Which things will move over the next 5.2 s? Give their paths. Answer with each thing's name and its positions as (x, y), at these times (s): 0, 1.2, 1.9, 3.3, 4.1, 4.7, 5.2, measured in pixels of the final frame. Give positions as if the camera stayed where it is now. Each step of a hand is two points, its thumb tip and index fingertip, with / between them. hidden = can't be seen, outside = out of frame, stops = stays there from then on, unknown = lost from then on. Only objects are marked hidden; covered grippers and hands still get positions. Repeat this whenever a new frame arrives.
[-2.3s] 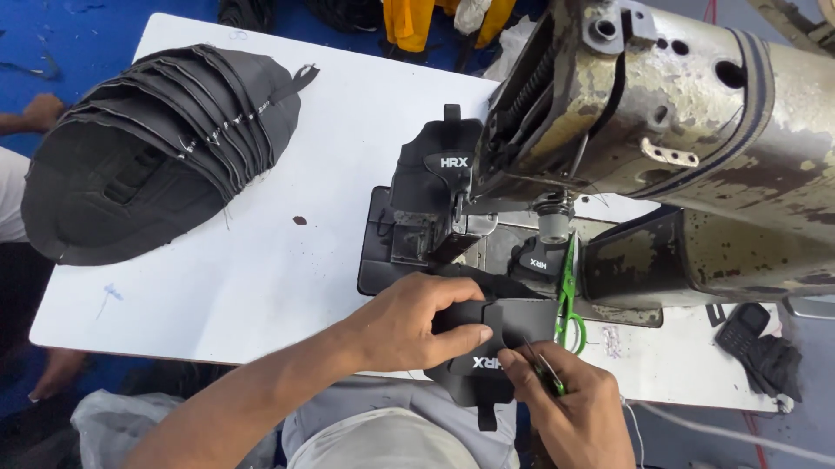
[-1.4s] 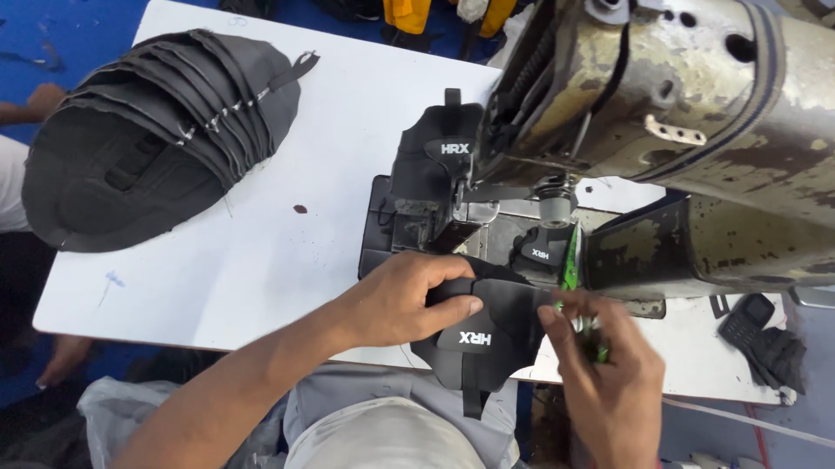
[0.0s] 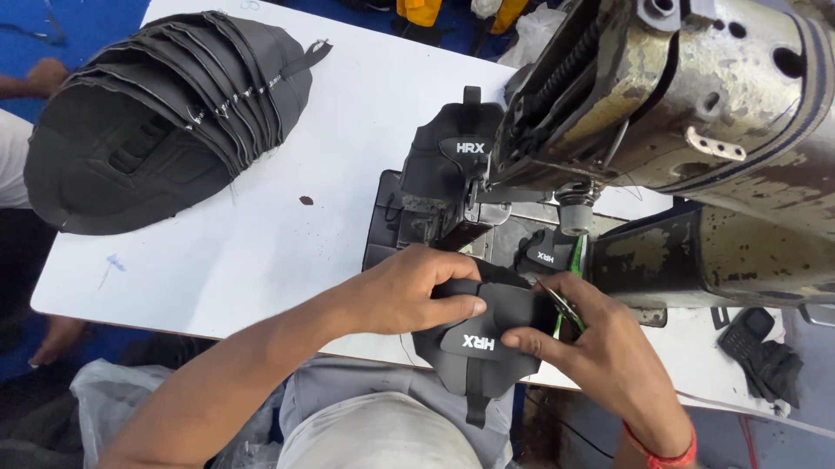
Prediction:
black HRX shoe upper: (450, 156) (450, 156) (450, 156) (450, 156) (450, 156) (450, 156) (452, 103)
black HRX shoe upper: (483, 334) (468, 246) (471, 233) (468, 227) (470, 215) (458, 206) (465, 195)
black HRX logo patch: (478, 343) (464, 254) (465, 237) (455, 207) (455, 182) (457, 180) (458, 176)
green-handled thread snips: (564, 307) (544, 224) hidden (525, 229) hidden hidden hidden
left hand: (479, 313)/(472, 303) (463, 221)/(459, 231) (455, 220)/(466, 212) (458, 216)/(454, 170) (461, 197)/(448, 165) (463, 206)/(434, 165) (440, 125)/(431, 134)
right hand: (504, 336)/(536, 288) (489, 256)/(514, 213) (491, 238)/(512, 214) (499, 223)/(514, 210) (529, 193)/(511, 176) (518, 178)/(511, 160) (527, 189)/(522, 177)

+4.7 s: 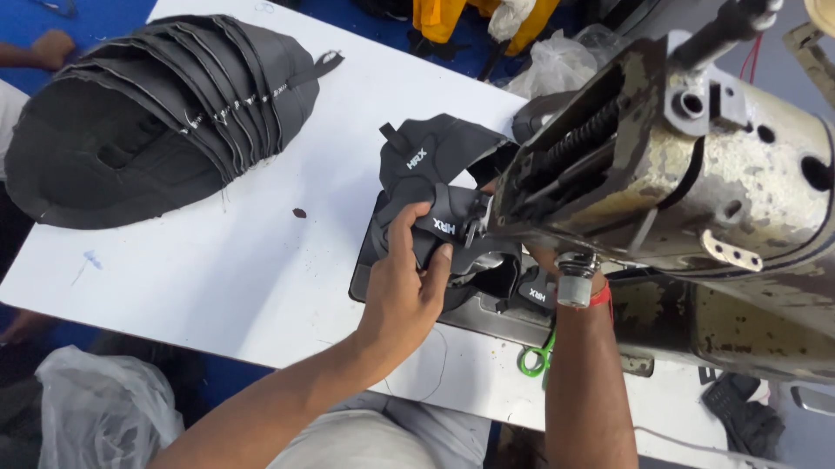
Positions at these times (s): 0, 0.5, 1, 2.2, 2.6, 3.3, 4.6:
black HRX shoe upper: (437, 150) (448, 145) (429, 162) (395, 167) (402, 165) hidden hidden
black HRX shoe upper: (444, 250) (449, 247) (433, 266) (379, 281) (383, 278) (437, 274) (442, 272)
black HRX logo patch: (444, 225) (445, 221) (433, 243) hidden hidden (437, 251) (451, 260)
green-handled thread snips: hidden hidden hidden hidden hidden (574, 312) (492, 278)
left hand: (448, 253)/(421, 208) (431, 170)/(422, 175) (422, 215)/(404, 225) (356, 214)/(340, 211) (371, 213)/(360, 211) (406, 256)/(412, 178) (459, 282)/(436, 250)
right hand: (508, 218)/(503, 199) (517, 226)/(514, 212) (553, 267)/(553, 259) (399, 227)/(442, 233) (406, 220)/(442, 230) (543, 288)/(540, 277) (474, 266)/(500, 271)

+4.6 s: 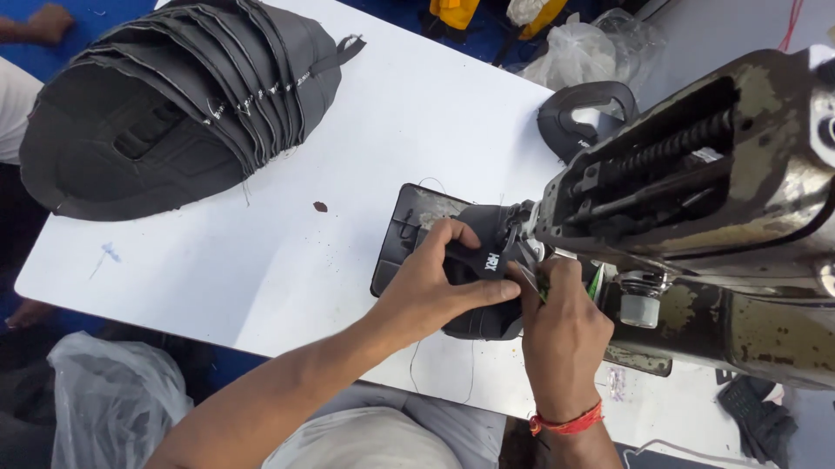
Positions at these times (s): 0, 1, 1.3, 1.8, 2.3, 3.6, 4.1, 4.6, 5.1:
green-handled thread snips: (535, 281) (557, 279) (560, 280) (560, 274) (587, 285) (589, 282) (567, 273) (559, 280) (558, 262)
left hand: (504, 287)/(475, 250) (490, 270)/(475, 251) (488, 269)/(475, 248) (489, 264)/(475, 247) (492, 265)/(475, 249) (493, 269)/(474, 247) (486, 268)/(467, 235) (483, 259)/(478, 257) (485, 242)/(486, 236)
right hand: (515, 268)/(544, 274) (517, 270)/(533, 276) (518, 268)/(533, 275) (526, 264)/(534, 271) (543, 275)/(537, 271) (545, 276)/(544, 257) (518, 272)/(526, 248) (512, 271)/(526, 248) (517, 251)/(525, 259)

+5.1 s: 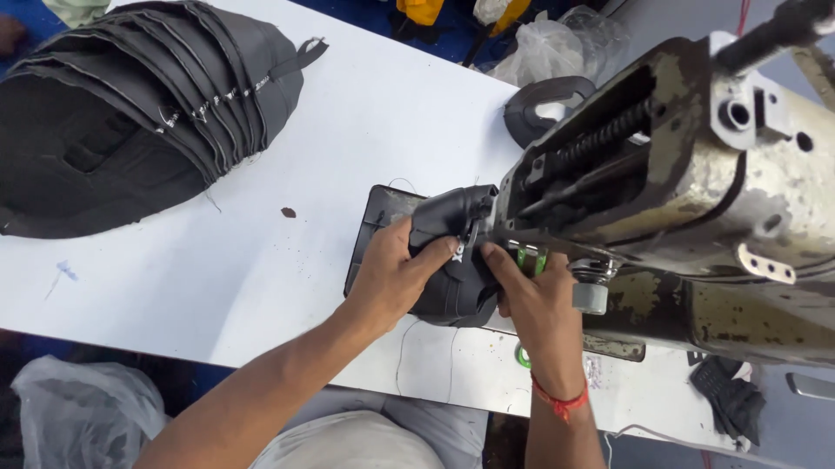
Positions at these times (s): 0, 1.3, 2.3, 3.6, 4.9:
black HRX shoe upper: (454, 258) (469, 232) (479, 216) (450, 256) (465, 234)
black HRX logo patch: (458, 251) (473, 228) (494, 200) (455, 244) hidden
green-handled thread snips: (531, 259) (483, 337) (485, 305) hidden hidden
left hand: (458, 242)/(460, 236) (470, 254)/(460, 192) (477, 229)/(486, 161) (455, 246)/(447, 201) (475, 222)/(495, 202)
right hand: (490, 250)/(500, 257) (464, 313)/(483, 274) (471, 286)/(495, 247) (510, 296)/(494, 260) (517, 267)/(515, 244)

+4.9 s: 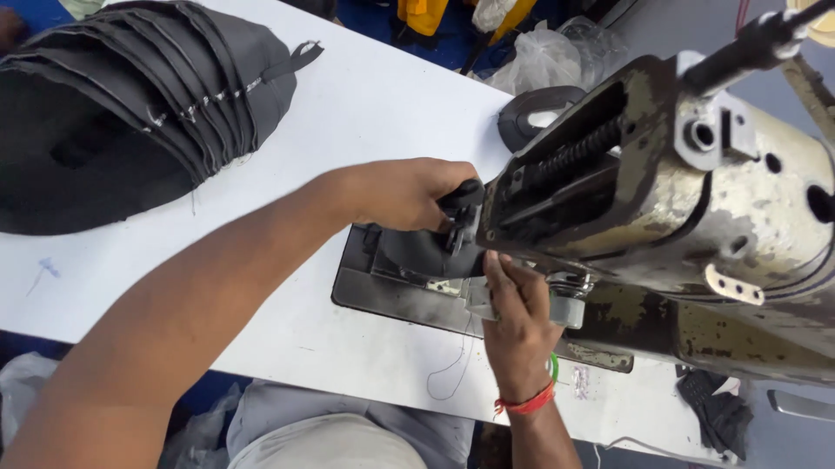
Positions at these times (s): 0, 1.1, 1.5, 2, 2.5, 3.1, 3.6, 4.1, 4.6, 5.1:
black HRX shoe upper: (437, 241) (439, 200) stops
black HRX shoe upper: (78, 156) (78, 156) (84, 207) (270, 333) (376, 388) (454, 436) (469, 417) (466, 413) (466, 411) (444, 427)
black HRX logo patch: hidden hidden (511, 304) (480, 360) (493, 427) (522, 402) (457, 427) (453, 429) (456, 422) (448, 418)
green-handled thread snips: hidden (561, 278) (546, 319) (518, 382) (548, 422) (586, 428) (528, 447) (529, 436) (534, 426) (526, 400)
left hand: (449, 229)/(471, 208) (182, 117)/(168, 74) (18, 209)/outside (254, 318)/(215, 250) (353, 409)/(355, 383) (444, 426)/(440, 380) (459, 407)/(455, 389) (459, 418)/(452, 393) (460, 406)/(442, 386) (453, 396)/(438, 379)
right hand: (492, 274)/(488, 251) (528, 295)/(537, 289) (514, 316)/(530, 314) (489, 376)/(501, 361) (499, 420)/(496, 414) (543, 411)/(547, 400) (477, 420)/(488, 417) (473, 425)/(481, 417) (481, 413)/(488, 413) (468, 410)/(493, 351)

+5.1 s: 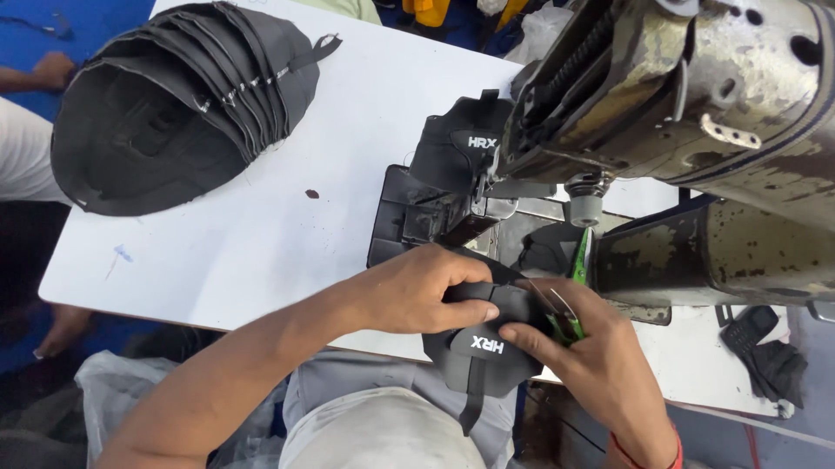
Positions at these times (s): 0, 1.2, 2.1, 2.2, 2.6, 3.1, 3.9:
black HRX shoe upper: (485, 332) (483, 331) (475, 315) (476, 303) (474, 252) (473, 241) (474, 219)
black HRX logo patch: (487, 344) (485, 340) (470, 327) (471, 314) (471, 257) (470, 248) (467, 215)
green-handled thread snips: (561, 317) (561, 309) (553, 295) (558, 286) (552, 222) (551, 216) (548, 205)
left hand: (491, 317)/(475, 309) (489, 316)/(476, 311) (473, 296)/(461, 293) (475, 283)/(460, 285) (473, 226)/(465, 239) (465, 220)/(456, 227) (465, 193)/(470, 197)
right hand: (506, 330)/(525, 279) (500, 326)/(529, 294) (495, 327)/(537, 284) (497, 314)/(538, 271) (497, 260)/(526, 206) (494, 247)/(520, 205) (492, 225)/(513, 203)

